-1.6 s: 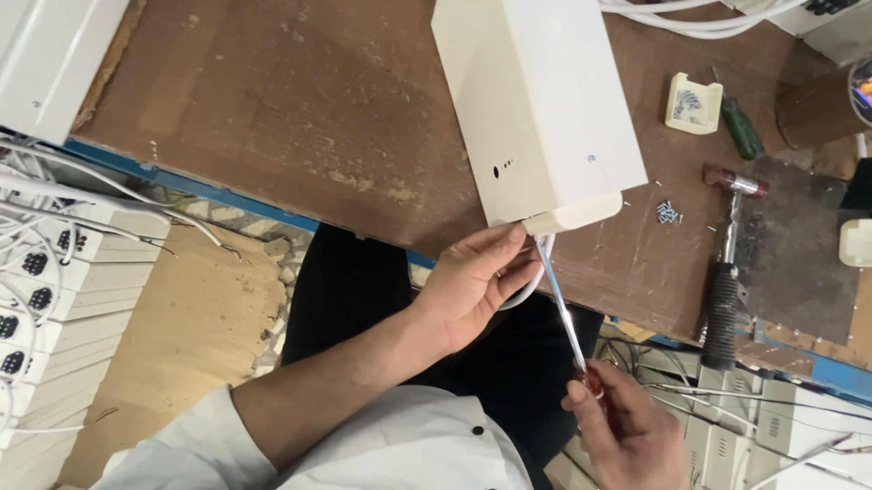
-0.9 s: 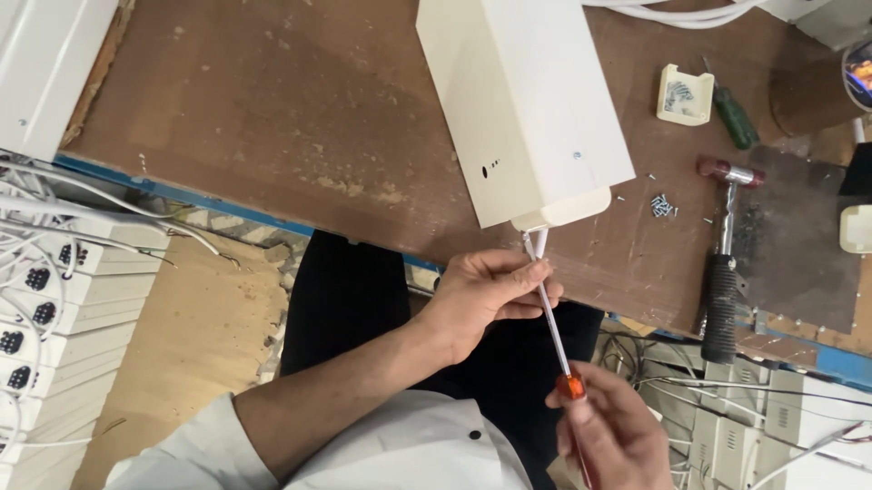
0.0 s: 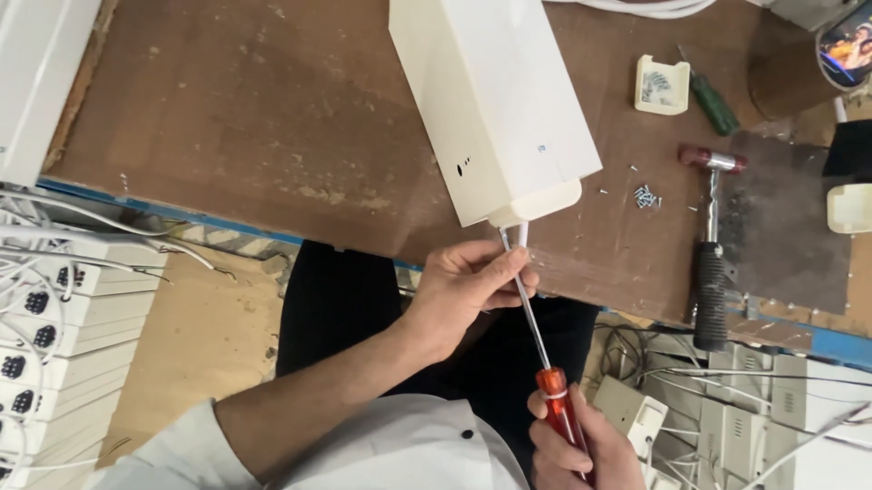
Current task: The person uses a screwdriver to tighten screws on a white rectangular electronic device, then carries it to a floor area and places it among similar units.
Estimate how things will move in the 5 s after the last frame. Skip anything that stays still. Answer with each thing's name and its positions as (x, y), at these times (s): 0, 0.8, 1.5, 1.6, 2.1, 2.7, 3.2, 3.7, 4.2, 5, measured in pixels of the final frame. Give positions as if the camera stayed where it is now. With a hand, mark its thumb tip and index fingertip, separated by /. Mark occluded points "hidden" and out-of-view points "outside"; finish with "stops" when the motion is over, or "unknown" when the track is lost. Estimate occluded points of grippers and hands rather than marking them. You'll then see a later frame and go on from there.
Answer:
red-handled screwdriver: (545, 362) (543, 368) (548, 365) (536, 365) (537, 366) (540, 368) (545, 360) (541, 359) (561, 374) (597, 357)
left hand: (518, 258)/(530, 266) (515, 248)/(532, 258) (516, 247)/(533, 260) (514, 244)/(530, 257) (514, 241)/(531, 253) (519, 247)/(536, 260) (516, 241)/(533, 253) (512, 237)/(527, 253) (535, 261)/(557, 269) (572, 243)/(595, 252)
right hand: (576, 396)/(542, 404) (557, 397)/(531, 412) (558, 407)/(547, 393) (565, 404)/(532, 407) (562, 400)/(553, 383) (563, 390)/(527, 403) (570, 390)/(526, 383) (543, 399)/(562, 370) (560, 425)/(564, 395) (629, 391)/(602, 374)

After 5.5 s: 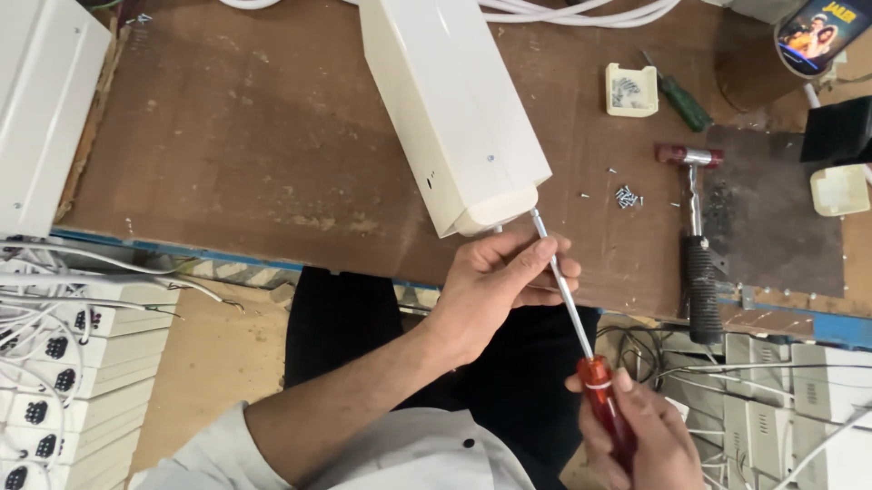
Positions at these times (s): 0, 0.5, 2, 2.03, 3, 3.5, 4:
left hand: (541, 246)/(562, 251) (543, 248)/(562, 251) (541, 249)/(561, 250) (542, 249)/(562, 250) (538, 242)/(555, 237) stops
right hand: (625, 379)/(585, 382) (614, 390)/(568, 384) (618, 392)/(601, 383) (620, 391)/(592, 390) (632, 381)/(579, 396) (630, 380)/(577, 388) (612, 397)/(588, 383)

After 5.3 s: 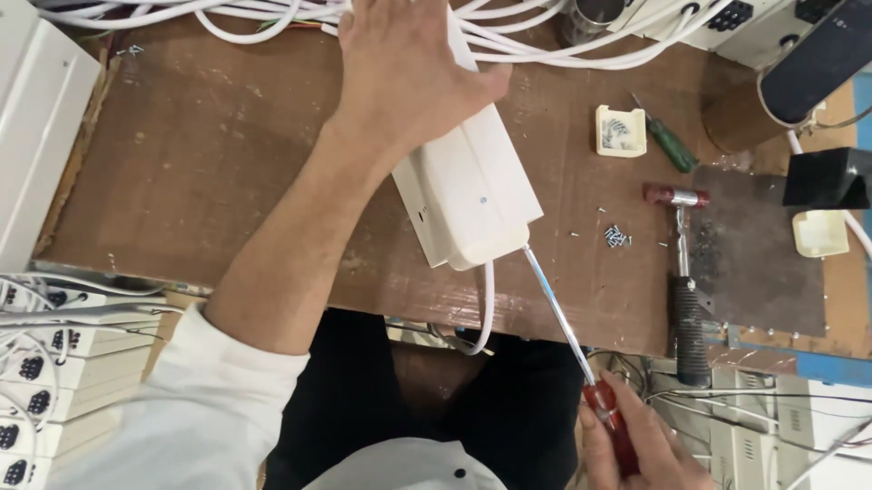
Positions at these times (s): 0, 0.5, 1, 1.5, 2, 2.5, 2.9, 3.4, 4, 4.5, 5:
red-handled screwdriver: (587, 372) (569, 351) (531, 364) (513, 363) (525, 374) (525, 382) (515, 368) (576, 287) (551, 197) stops
white rectangular device with cable: (450, 136) (446, 113) (462, 107) (447, 108) (464, 117) (456, 129) (445, 118) (455, 94) (459, 78) stops
left hand: (493, 74)/outside (483, 58)/outside (483, 30)/outside (431, 245)/(439, 255) (402, 13)/outside (417, 30)/outside (411, 24)/outside (413, 224)/(403, 206) (509, 197)/(509, 159) (500, 199)/(501, 164) (351, 191)/(344, 179)
right hand: (593, 411)/(615, 377) (591, 392)/(563, 377) (540, 408)/(548, 383) (511, 402)/(535, 371) (525, 414)/(549, 380) (542, 416)/(536, 391) (548, 396)/(515, 387) (574, 330)/(596, 305) (522, 210)/(483, 223) (513, 209)/(479, 232) (474, 246)/(510, 229)

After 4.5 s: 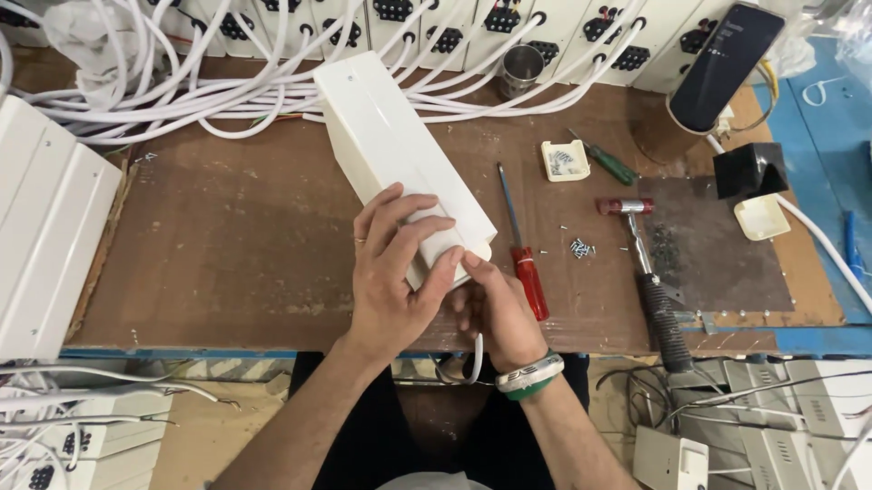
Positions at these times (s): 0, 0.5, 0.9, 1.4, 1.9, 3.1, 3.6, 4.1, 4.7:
white rectangular device with cable: (402, 166) (406, 168) (410, 195) (441, 243) (377, 139) (501, 225) outside outside outside
left hand: (454, 252)/(446, 226) (341, 270)/(334, 262) (313, 278)/(306, 275) (327, 273)/(319, 275) (310, 251)/(303, 252) unknown
right hand: (475, 257)/(454, 282) (451, 294)/(479, 274) (444, 303)/(468, 278) (454, 270)/(464, 263) (447, 257)/(457, 257) (512, 377)/(580, 333) outside unknown

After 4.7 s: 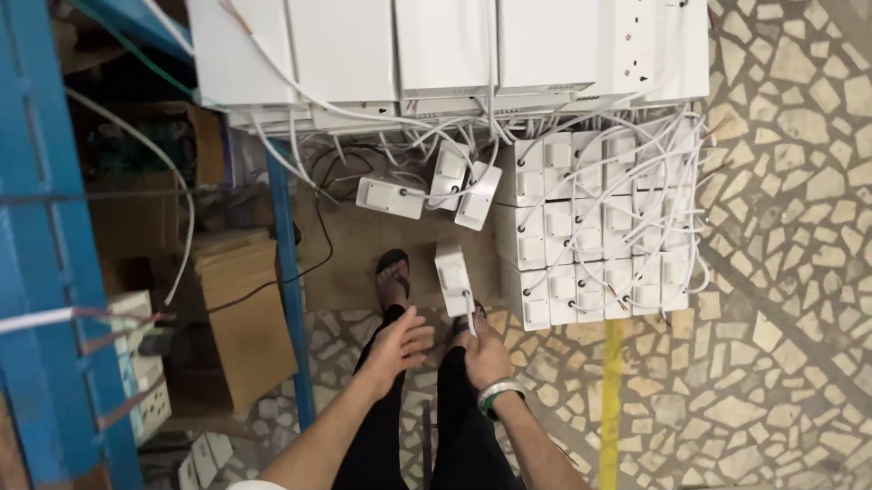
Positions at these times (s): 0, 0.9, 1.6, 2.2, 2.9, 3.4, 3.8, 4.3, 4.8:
white rectangular device with cable: (454, 279) (444, 228) stops
white rectangular device with cable: (477, 195) (477, 195) (445, 170) (445, 191) (449, 207) (445, 203) (445, 185) (443, 169) (453, 166)
left hand: (408, 309)/(422, 316) (414, 206)/(404, 206) (425, 171)/(392, 157) (419, 166)/(396, 157) (420, 165)/(388, 146) stops
right hand: (474, 336)/(476, 322) (466, 258)/(475, 247) (426, 190)/(462, 169) (430, 200)/(460, 199) (446, 208)/(450, 215) (463, 214)/(453, 218) (465, 194)/(450, 193) (461, 174)/(446, 171) (465, 175)/(447, 175)

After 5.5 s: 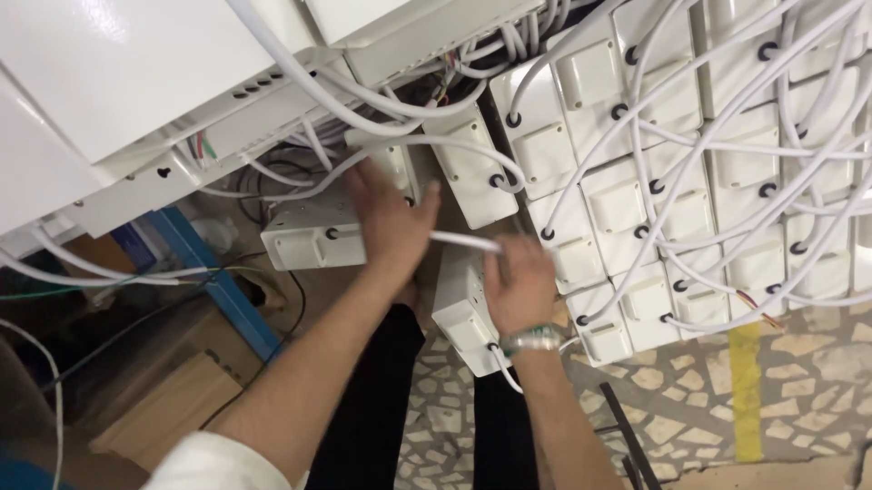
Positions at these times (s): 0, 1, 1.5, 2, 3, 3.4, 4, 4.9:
white rectangular device with cable: (467, 316) (467, 316) (467, 316) (469, 291) (503, 232) (514, 237) (505, 238) (485, 249)
white rectangular device with cable: (471, 166) (478, 129) (475, 151) stops
left hand: (434, 185)/(362, 148) (506, 121)/(439, 115) (472, 202)/(447, 183) (438, 303)/(426, 276) (503, 251)/(489, 224) (505, 244)/(489, 213) (496, 243)/(488, 229) (376, 188)/(367, 170)
right hand: (490, 252)/(498, 242) (438, 344)/(442, 330) (453, 370)/(460, 352) (469, 354)/(496, 330) (496, 256)/(532, 235) (497, 263)/(525, 248) (537, 340)/(545, 339) (455, 216)/(480, 180)

